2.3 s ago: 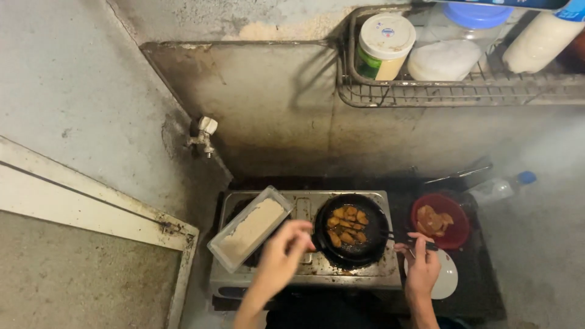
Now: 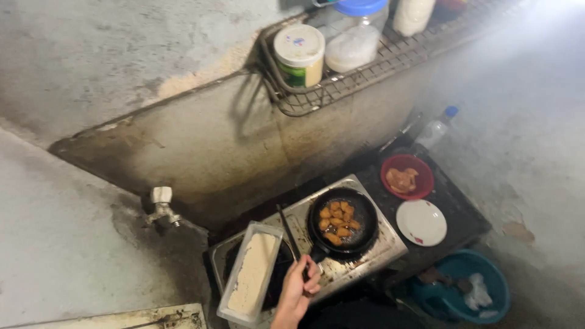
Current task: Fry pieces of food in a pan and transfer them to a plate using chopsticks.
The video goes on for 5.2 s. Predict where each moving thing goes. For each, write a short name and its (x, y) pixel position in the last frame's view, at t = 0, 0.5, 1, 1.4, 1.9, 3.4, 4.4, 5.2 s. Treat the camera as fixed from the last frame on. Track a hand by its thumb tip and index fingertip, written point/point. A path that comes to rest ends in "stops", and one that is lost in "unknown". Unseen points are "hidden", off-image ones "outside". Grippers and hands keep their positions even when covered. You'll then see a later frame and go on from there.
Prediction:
black chopsticks: (292, 239) (292, 231) (300, 237) (314, 273) (330, 260) (404, 251) (397, 248) (412, 243)
left hand: (301, 257)/(307, 265) (304, 250)/(310, 254) (302, 261)/(313, 262) (313, 270)/(321, 277) (331, 278)/(325, 270) (298, 276)/(298, 270) (302, 274)/(304, 272) (302, 269)/(303, 268)

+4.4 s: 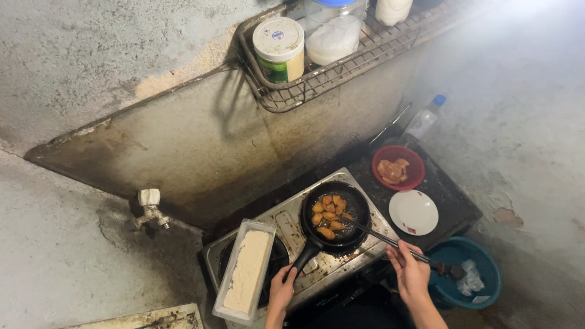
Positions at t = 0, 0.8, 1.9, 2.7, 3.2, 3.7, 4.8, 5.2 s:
black chopsticks: (388, 240) (403, 235) (399, 235) (388, 223) (395, 233) (402, 226) (378, 200) (374, 199)
left hand: (294, 269)/(296, 267) (294, 263)/(296, 262) (299, 271)/(301, 271) (306, 269)/(299, 269) (304, 273)/(299, 275) stops
right hand: (403, 245)/(401, 243) (426, 244)/(425, 242) (439, 248)/(427, 246) (425, 235)/(415, 233) (425, 239)/(415, 237) (424, 225)/(415, 225) (389, 195)/(388, 191) (375, 193)/(377, 189)

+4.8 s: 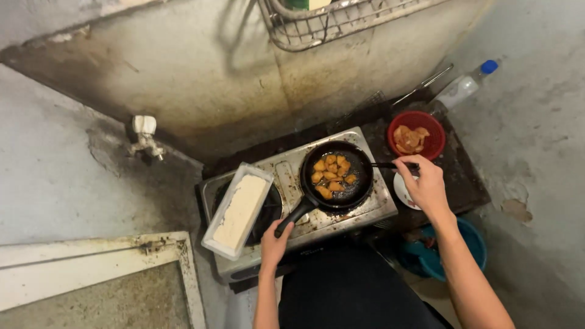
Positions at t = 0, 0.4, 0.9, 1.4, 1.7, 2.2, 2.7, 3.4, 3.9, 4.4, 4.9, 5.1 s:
black chopsticks: (386, 165) (381, 164) (393, 180) (394, 187) (393, 189) (409, 188) (408, 187) (412, 187) stops
black frying pan: (336, 175) (340, 176) (341, 176) (341, 175) (342, 176) (341, 177) (340, 176) (336, 159) (337, 173) (340, 175) (346, 173) (341, 171)
left hand: (292, 223)/(287, 221) (294, 224)/(288, 222) (295, 225)/(288, 223) (295, 226)/(289, 223) (296, 226)/(288, 224) (295, 226)/(288, 223) (299, 219)/(291, 223) (314, 213)/(305, 221) (320, 223)/(312, 229) (327, 232)/(318, 242) (328, 231)/(318, 234) (323, 229)/(312, 233)
right hand: (398, 162)/(399, 158) (384, 158)/(387, 154) (395, 173)/(400, 176) (392, 182)/(398, 184) (394, 183)/(400, 186) (409, 182)/(410, 185) (430, 184)/(422, 187) stops

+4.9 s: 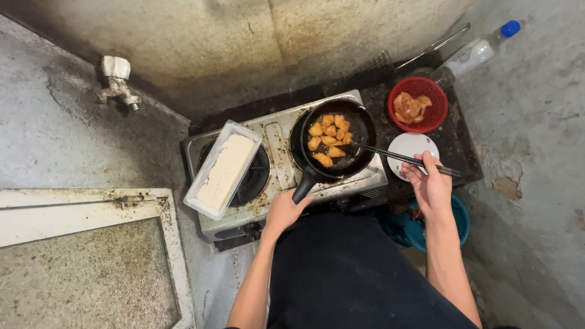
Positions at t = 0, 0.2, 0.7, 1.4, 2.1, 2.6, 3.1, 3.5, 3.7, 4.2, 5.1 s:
black chopsticks: (407, 159) (405, 158) (405, 160) (406, 161) (403, 161) (396, 165) (393, 161) (392, 160) (395, 162) (400, 151) (398, 157)
black frying pan: (337, 139) (332, 136) (331, 137) (328, 137) (327, 142) (327, 143) (329, 137) (327, 140) (328, 139) (323, 133) (323, 133)
left hand: (314, 198)/(303, 200) (309, 195)/(297, 199) (313, 196)/(303, 206) (310, 197)/(300, 201) (308, 195)/(297, 205) (306, 194)/(295, 200) (302, 188)/(295, 197) (296, 187)/(291, 199) (297, 188)/(291, 199) (300, 224)/(331, 211) (277, 187)/(273, 178)
right hand: (428, 154)/(419, 157) (428, 154)/(419, 158) (427, 155)/(418, 159) (429, 156)/(420, 159) (428, 157)/(418, 160) (417, 158)/(410, 162) (416, 157)/(408, 161) (416, 156)/(410, 160) (418, 158)/(411, 161) (421, 146)/(412, 151) (421, 152)/(413, 156)

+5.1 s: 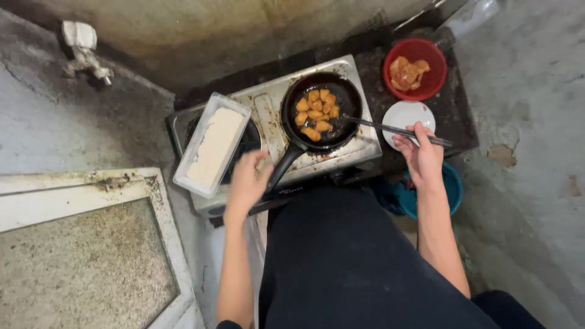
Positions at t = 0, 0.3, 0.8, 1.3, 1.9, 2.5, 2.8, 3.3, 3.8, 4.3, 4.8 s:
black chopsticks: (398, 131) (391, 130) (382, 134) (361, 136) (357, 145) (363, 155) (363, 150) (361, 134) (362, 116) (379, 150) (347, 143)
black frying pan: (322, 111) (321, 110) (325, 113) (314, 110) (303, 100) (303, 99) (304, 97) (309, 98) (315, 99) (316, 98) (309, 100)
left hand: (272, 165)/(267, 156) (284, 176)/(275, 166) (285, 170)/(281, 171) (282, 167)/(279, 181) (275, 163)/(270, 172) (273, 162)/(268, 172) (271, 162)/(267, 173) (273, 159)/(268, 169) (273, 164)/(269, 175) stops
right hand: (421, 126)/(413, 130) (415, 126)/(408, 130) (405, 128)/(397, 131) (377, 131)/(370, 136) (376, 144)/(368, 145) (381, 150)/(373, 154) (379, 149)/(370, 153) (368, 126)/(368, 132) (355, 114)/(362, 116) (387, 146)/(382, 148) (344, 142)/(347, 139)

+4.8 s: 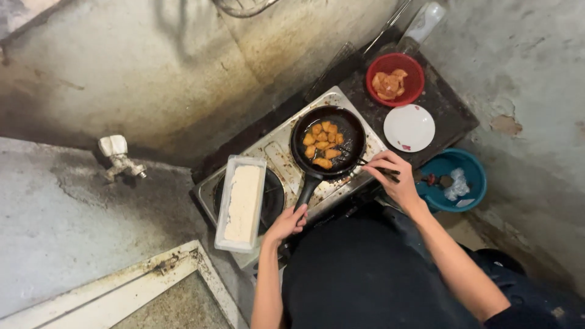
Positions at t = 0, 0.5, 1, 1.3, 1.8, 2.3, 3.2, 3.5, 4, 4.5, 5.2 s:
black chopsticks: (373, 166) (375, 156) (387, 164) (377, 165) (362, 160) (390, 154) (377, 160) (363, 172) (347, 160) (381, 151) (364, 167)
small fried chicken piece: (339, 139) (339, 139) (339, 139) (339, 139) (339, 140) (351, 134) (338, 137) stops
right hand: (370, 167)/(371, 163) (373, 151)/(372, 153) (394, 156)/(391, 160) (381, 159)/(380, 163) (365, 167)/(366, 162) (397, 148)/(392, 152) (375, 154)/(378, 154) (357, 167)/(359, 164) (342, 164)/(345, 160) (392, 145)/(387, 149) (354, 165)/(356, 161)

